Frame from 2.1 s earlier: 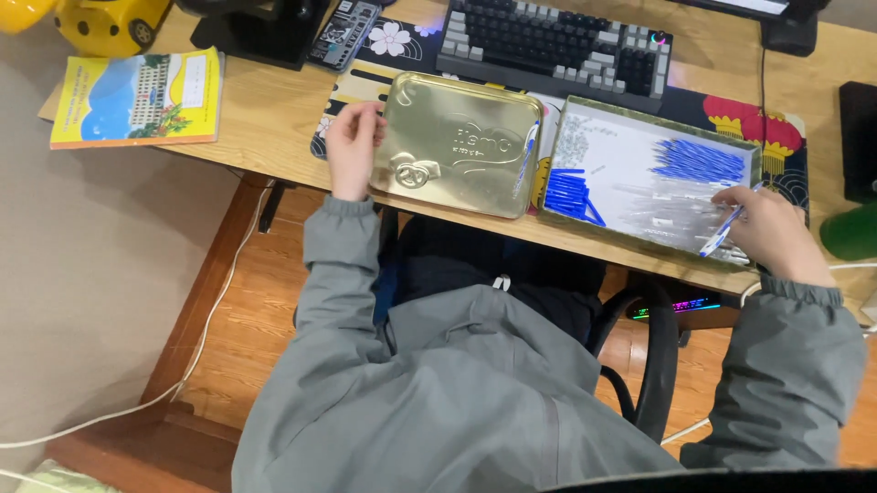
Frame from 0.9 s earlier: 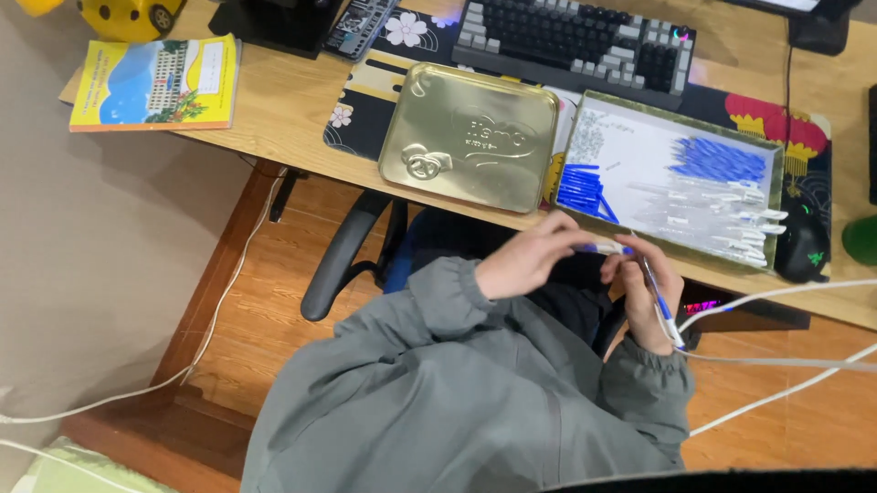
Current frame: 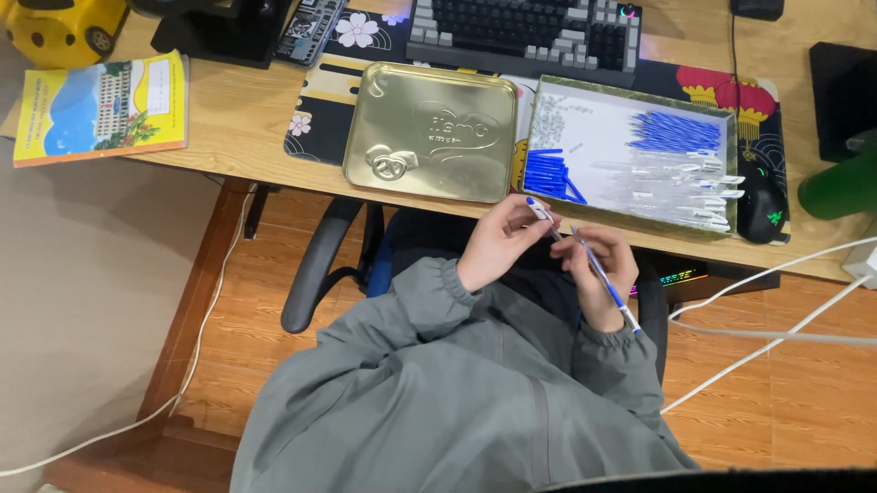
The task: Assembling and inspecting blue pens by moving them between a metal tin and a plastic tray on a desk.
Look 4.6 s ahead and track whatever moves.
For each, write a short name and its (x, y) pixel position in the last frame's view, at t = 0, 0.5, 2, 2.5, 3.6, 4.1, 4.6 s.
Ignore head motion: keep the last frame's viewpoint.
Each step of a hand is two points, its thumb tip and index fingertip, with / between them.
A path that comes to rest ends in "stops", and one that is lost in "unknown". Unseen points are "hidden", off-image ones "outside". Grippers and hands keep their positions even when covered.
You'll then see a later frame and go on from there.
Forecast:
clear pen with white clip: (547, 220) (557, 234) (553, 251) (555, 245) (551, 238) (557, 225) (555, 229)
clear pen with white clip: (607, 283) (601, 286) (623, 263) (617, 274) (585, 280) (609, 310) (589, 283)
left hand: (548, 225)/(548, 202) (558, 239)/(557, 221) (561, 252)/(568, 227) (557, 249)/(561, 220) (529, 203)/(540, 195) (539, 216)/(544, 201) (553, 231)/(557, 214)
right hand: (574, 242)/(581, 231) (565, 243)/(568, 238) (573, 240)/(569, 241) (571, 247)/(564, 244) (554, 245)/(553, 239) (594, 251)/(575, 229) (560, 243)/(563, 233)

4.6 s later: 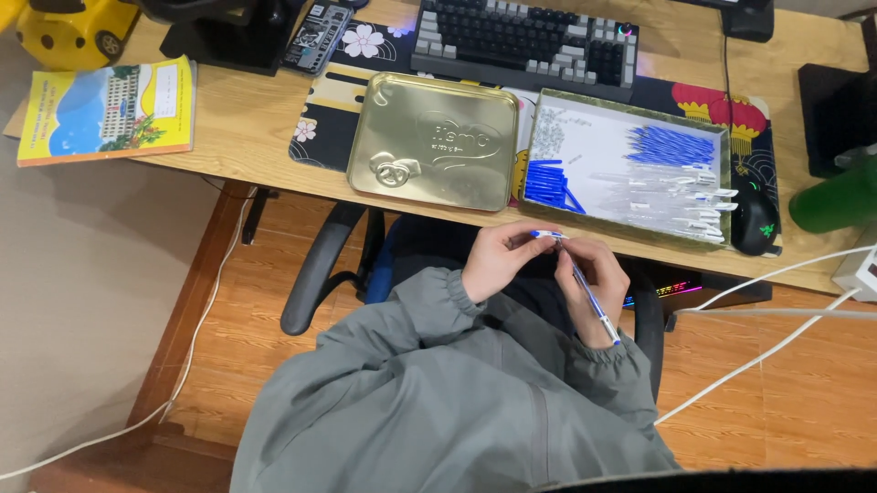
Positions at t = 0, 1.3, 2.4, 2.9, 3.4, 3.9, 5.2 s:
clear pen with white clip: (555, 237) (555, 237) (564, 242) (556, 233) (542, 221) (541, 218) (547, 241)
clear pen with white clip: (588, 290) (591, 294) (601, 323) (586, 281) (581, 284) stops
left hand: (553, 239)/(557, 223) (554, 241)/(557, 226) (545, 232)/(555, 215) (536, 217)/(551, 201) (529, 216)/(537, 196) (528, 216)/(536, 196) (524, 207)/(536, 203)
right hand: (560, 250)/(563, 241) (558, 250)/(559, 243) (605, 260)/(595, 243) (553, 239)/(559, 231) (546, 237)/(550, 228) (552, 231)/(551, 226) (551, 250)/(554, 251)

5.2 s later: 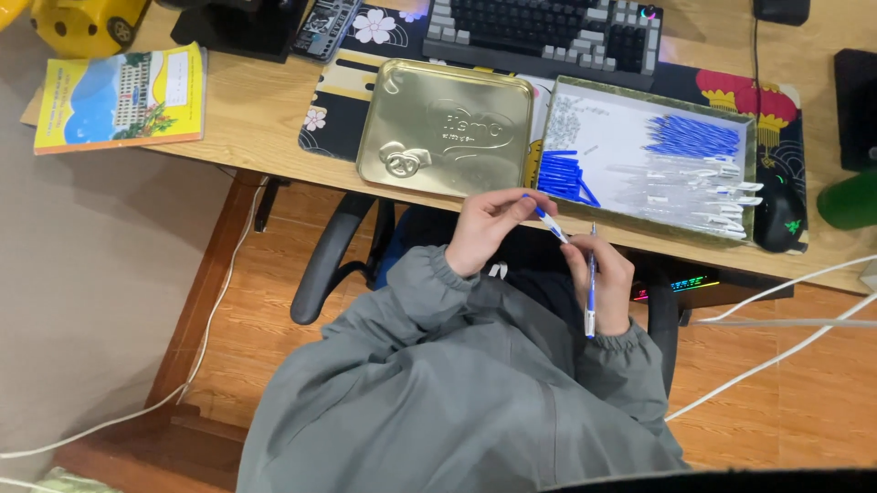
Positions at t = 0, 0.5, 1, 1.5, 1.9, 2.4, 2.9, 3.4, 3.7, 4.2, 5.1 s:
clear pen with white clip: (559, 233) (643, 234) (642, 224) (607, 228) (625, 231) (628, 222) (685, 178) (644, 200) (651, 128) (634, 83) hidden
clear pen with white clip: (592, 281) (650, 282) (647, 278) (627, 272) (710, 302) (643, 279) (692, 257) (671, 238) (678, 174) (662, 117) (752, 148)
blue pen plunger: (532, 203) (560, 154) (559, 152) hidden hidden hidden hidden hidden hidden hidden hidden
thin blue ink refill: hidden hidden hidden hidden hidden hidden (604, 229) (592, 212) (588, 206) (586, 208) hidden
left hand: (536, 198)/(548, 194) (552, 175)/(562, 155) (569, 198)/(563, 194) (577, 209)/(598, 196) (569, 212)/(575, 206) (587, 255)/(594, 242) (578, 252)/(585, 242) (572, 241)/(578, 232) (568, 239)/(573, 231) (568, 240)/(574, 233) (576, 239)/(597, 242)
right hand: (563, 242)/(567, 244) (644, 235)/(646, 236) (642, 230)/(645, 233) (607, 229)/(604, 231) (699, 251)/(659, 229) (615, 232)/(615, 226) (666, 184)/(664, 183) (612, 189)/(609, 176) (625, 127)/(625, 142) (623, 98)/(614, 105) (713, 125)/(723, 132)

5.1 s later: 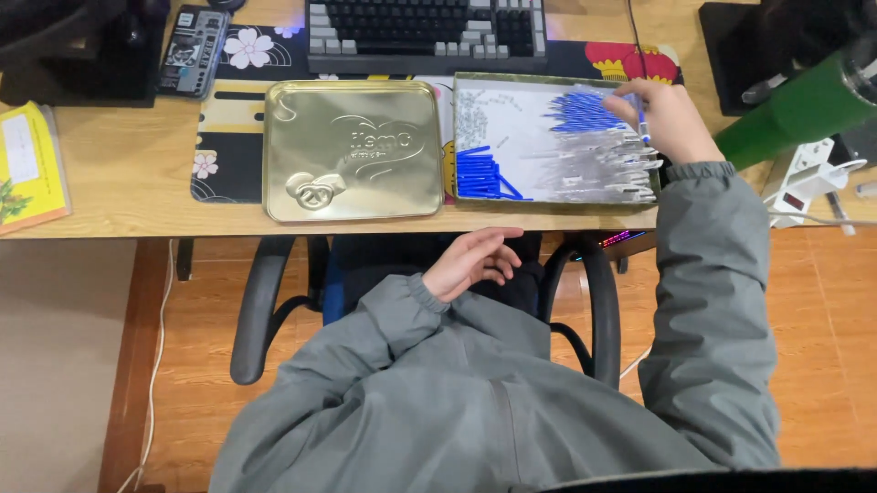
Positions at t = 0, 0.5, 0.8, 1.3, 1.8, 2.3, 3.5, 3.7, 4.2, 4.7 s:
clear pen with white clip: (641, 116) (655, 175) (656, 177) (576, 238) (499, 241) (464, 228) (478, 239) (481, 239) (493, 257) (483, 261)
thin blue ink refill: hidden hidden hidden hidden hidden hidden (580, 160) (555, 209) (548, 230) (541, 236)
left hand: (500, 238)/(521, 235) (505, 242)/(525, 241) (502, 240)/(520, 239) (504, 250)/(509, 229) (502, 259)/(498, 247) (470, 229)/(461, 234) (484, 234)/(488, 213) (488, 238)/(488, 212) (500, 258)/(497, 211) (486, 239)/(489, 216)
right hand: (602, 101)/(614, 104) (628, 167)/(625, 153) (631, 167)/(630, 154) (533, 214)/(516, 205) (500, 255)/(513, 265) (580, 113)/(583, 121) (574, 161)/(581, 165) (536, 217)/(544, 206) (523, 235)/(536, 227) (521, 237)/(533, 233)

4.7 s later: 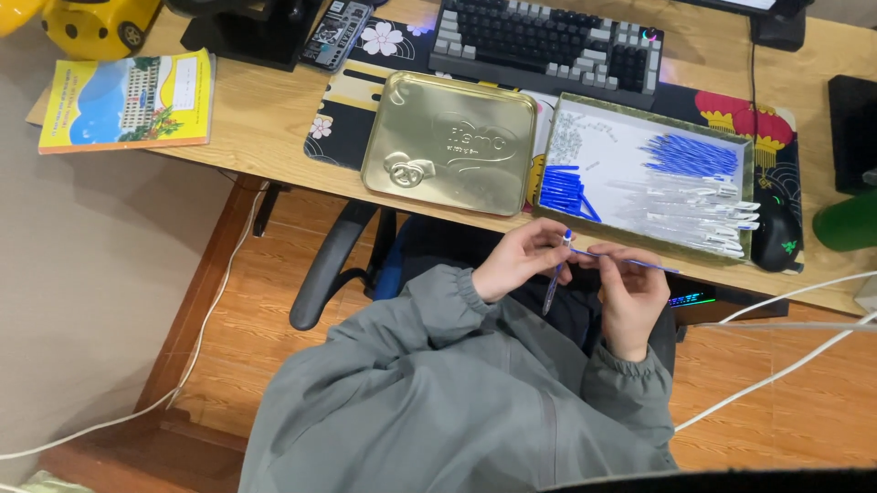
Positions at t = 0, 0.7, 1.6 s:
clear pen with white clip: (556, 273) (555, 287) (560, 249)
thin blue ink refill: (623, 260) (622, 260) (597, 269)
left hand: (566, 251)/(572, 231) (565, 265)/(575, 247) (561, 235)/(564, 213)
right hand: (602, 256)/(616, 255) (605, 260)/(608, 254) (570, 251)/(567, 246)

